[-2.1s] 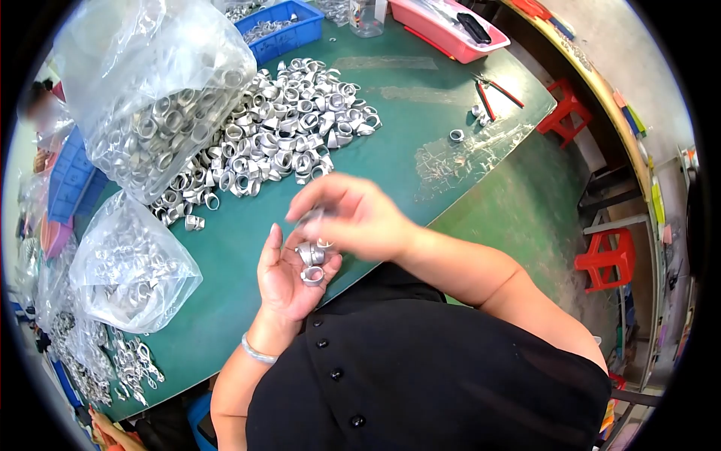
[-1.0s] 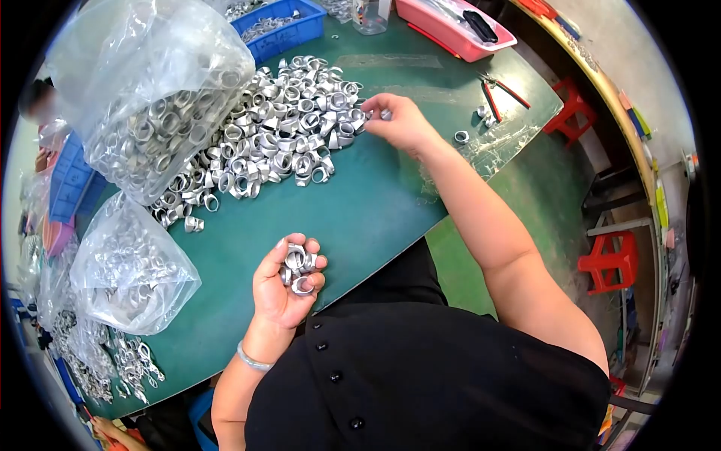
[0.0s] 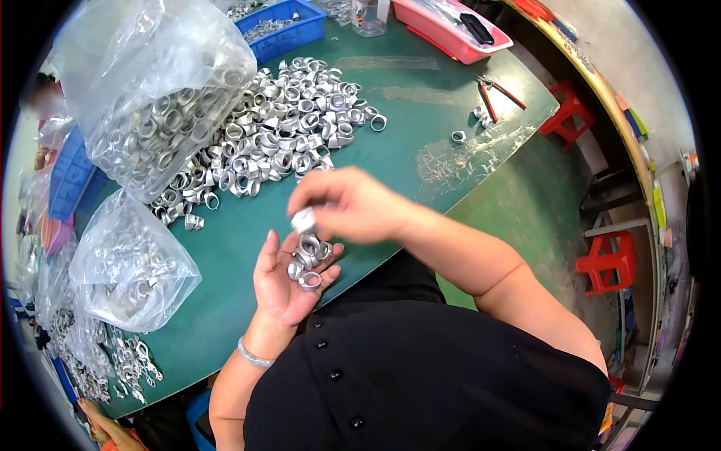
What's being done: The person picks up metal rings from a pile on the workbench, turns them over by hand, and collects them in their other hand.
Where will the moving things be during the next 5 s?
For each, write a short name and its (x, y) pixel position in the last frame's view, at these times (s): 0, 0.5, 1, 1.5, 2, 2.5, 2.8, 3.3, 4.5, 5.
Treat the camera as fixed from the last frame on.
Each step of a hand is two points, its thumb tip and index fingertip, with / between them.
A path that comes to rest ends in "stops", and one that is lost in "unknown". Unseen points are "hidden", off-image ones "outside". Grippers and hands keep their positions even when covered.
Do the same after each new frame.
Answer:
handful of silver rings: (309, 262) (302, 262) (303, 261) (302, 262) (303, 262) (303, 262) (306, 261) (260, 285) hidden hidden
silver signet ring: (379, 123) (378, 122) (372, 148) (386, 146) (392, 147) (397, 148) (384, 166) hidden hidden hidden
silver signet ring: (370, 113) (370, 113) (370, 113) (370, 113) (368, 114) (384, 128) (378, 160) hidden hidden hidden
silver signet ring: hidden hidden hidden hidden hidden hidden hidden hidden (318, 176) (345, 141)
left hand: (273, 231)/(306, 223) (282, 241)/(299, 228) (282, 241)/(299, 229) (283, 242)/(299, 227) (282, 242)/(299, 228) (284, 243)/(302, 228) (282, 241)/(304, 228) (238, 258)/(252, 244) (196, 274)/(189, 257) (294, 212)/(301, 208)
right hand: (308, 221)/(296, 213) (377, 121)/(389, 113) (373, 156)/(378, 139) (386, 161)/(394, 143) (374, 121)/(373, 108) (400, 126)/(386, 128) (376, 139)/(369, 143) (251, 294)/(237, 287) (333, 184)/(321, 171) (352, 146)/(349, 139)

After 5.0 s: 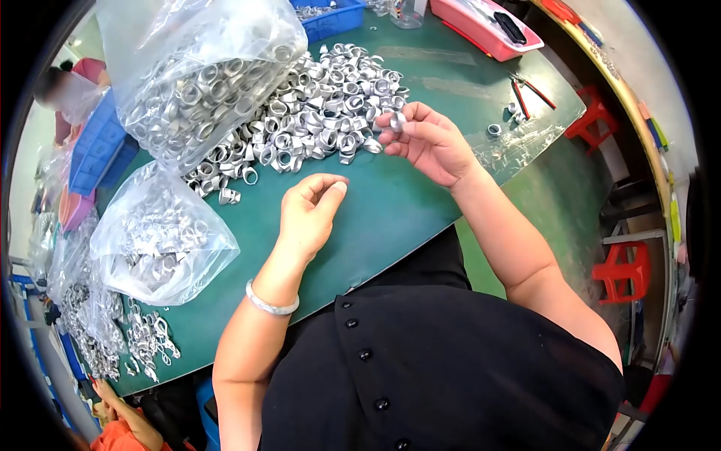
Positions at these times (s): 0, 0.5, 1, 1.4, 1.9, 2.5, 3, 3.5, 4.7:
silver signet ring: (397, 122) hidden hidden hidden (343, 183) (341, 170) hidden hidden hidden
silver signet ring: (373, 145) (366, 140) (346, 173) (326, 174) (324, 174) (289, 175) hidden hidden hidden
left hand: (341, 188)/(346, 185) (327, 186)/(335, 181) (312, 179)/(334, 176) (306, 174)/(338, 173) (329, 188)/(326, 166) (285, 174)/(300, 163) (299, 182)/(322, 166) (301, 183)/(322, 168) (305, 176)/(329, 179)
right hand: (403, 127)/(400, 120) (376, 150)/(377, 146) (374, 172)/(368, 164) (356, 165)/(345, 163) (353, 162)/(342, 162) (373, 128)/(328, 145) (354, 154)/(352, 139) (349, 164)/(352, 143) (340, 181)/(333, 178)

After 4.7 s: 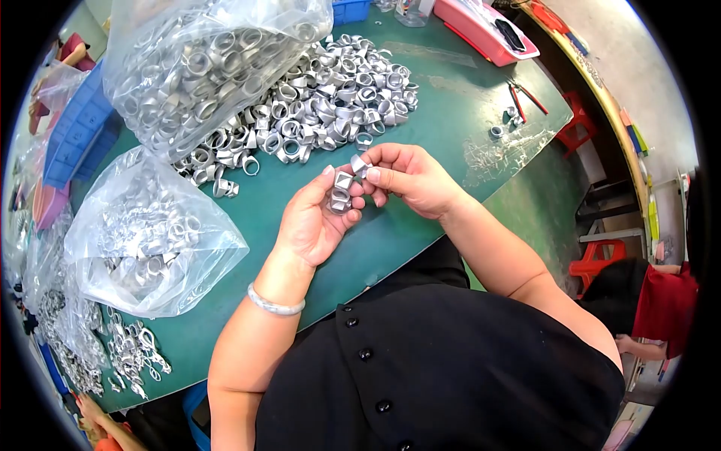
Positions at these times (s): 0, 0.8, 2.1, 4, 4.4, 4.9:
handful of silver rings: (340, 193) (307, 187) (327, 190) hidden (324, 191) (335, 191)
silver signet ring: hidden hidden hidden hidden (396, 124) (353, 154)
left hand: (324, 166)/(349, 171) (282, 164)/(306, 151) (306, 164)/(334, 158) unknown
right hand: (368, 172)/(357, 169) (372, 143)/(370, 133) (372, 141)/(366, 135) (376, 122)/(371, 116) (393, 124)/(386, 121) (357, 153)/(348, 142)

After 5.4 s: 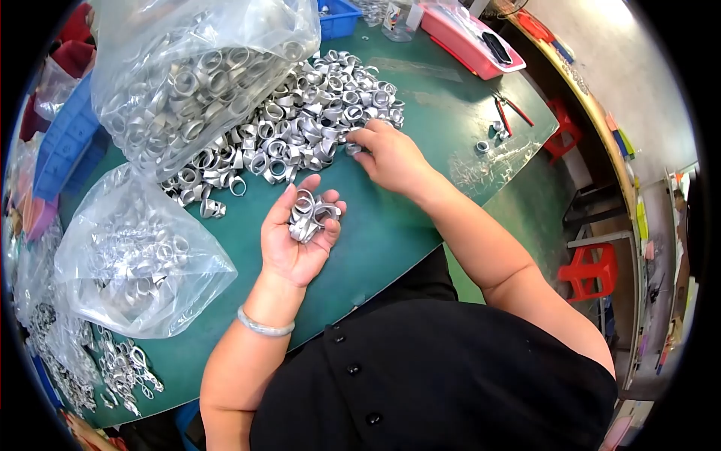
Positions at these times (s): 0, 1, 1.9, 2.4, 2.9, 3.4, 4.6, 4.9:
silver signet ring: hidden (346, 133) (315, 194) hidden hidden hidden hidden hidden
silver signet ring: hidden hidden hidden (346, 133) (360, 129) (382, 134) (401, 127) (340, 178)
right hand: (365, 145)/(353, 136) (350, 135)/(347, 128) (325, 187)/(314, 178) (346, 137)/(345, 123) (356, 125)/(350, 120) (387, 125)/(373, 114) (396, 106)/(392, 108) (331, 183)/(318, 174)

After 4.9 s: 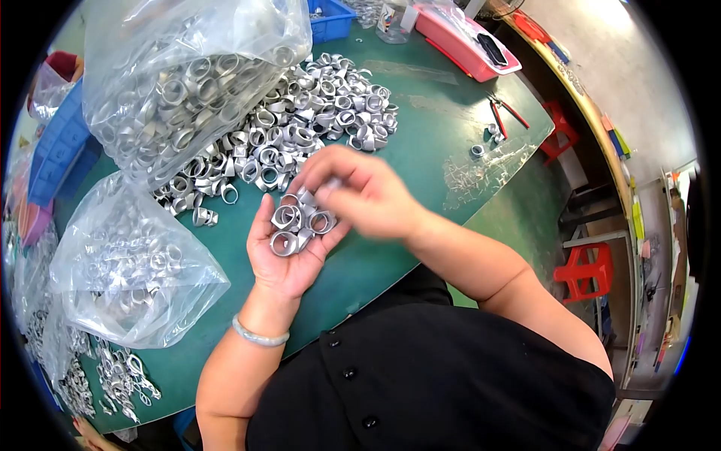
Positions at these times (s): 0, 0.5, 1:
right hand: (322, 193)/(308, 184) (370, 144)/(369, 138) (383, 135)/(371, 116)

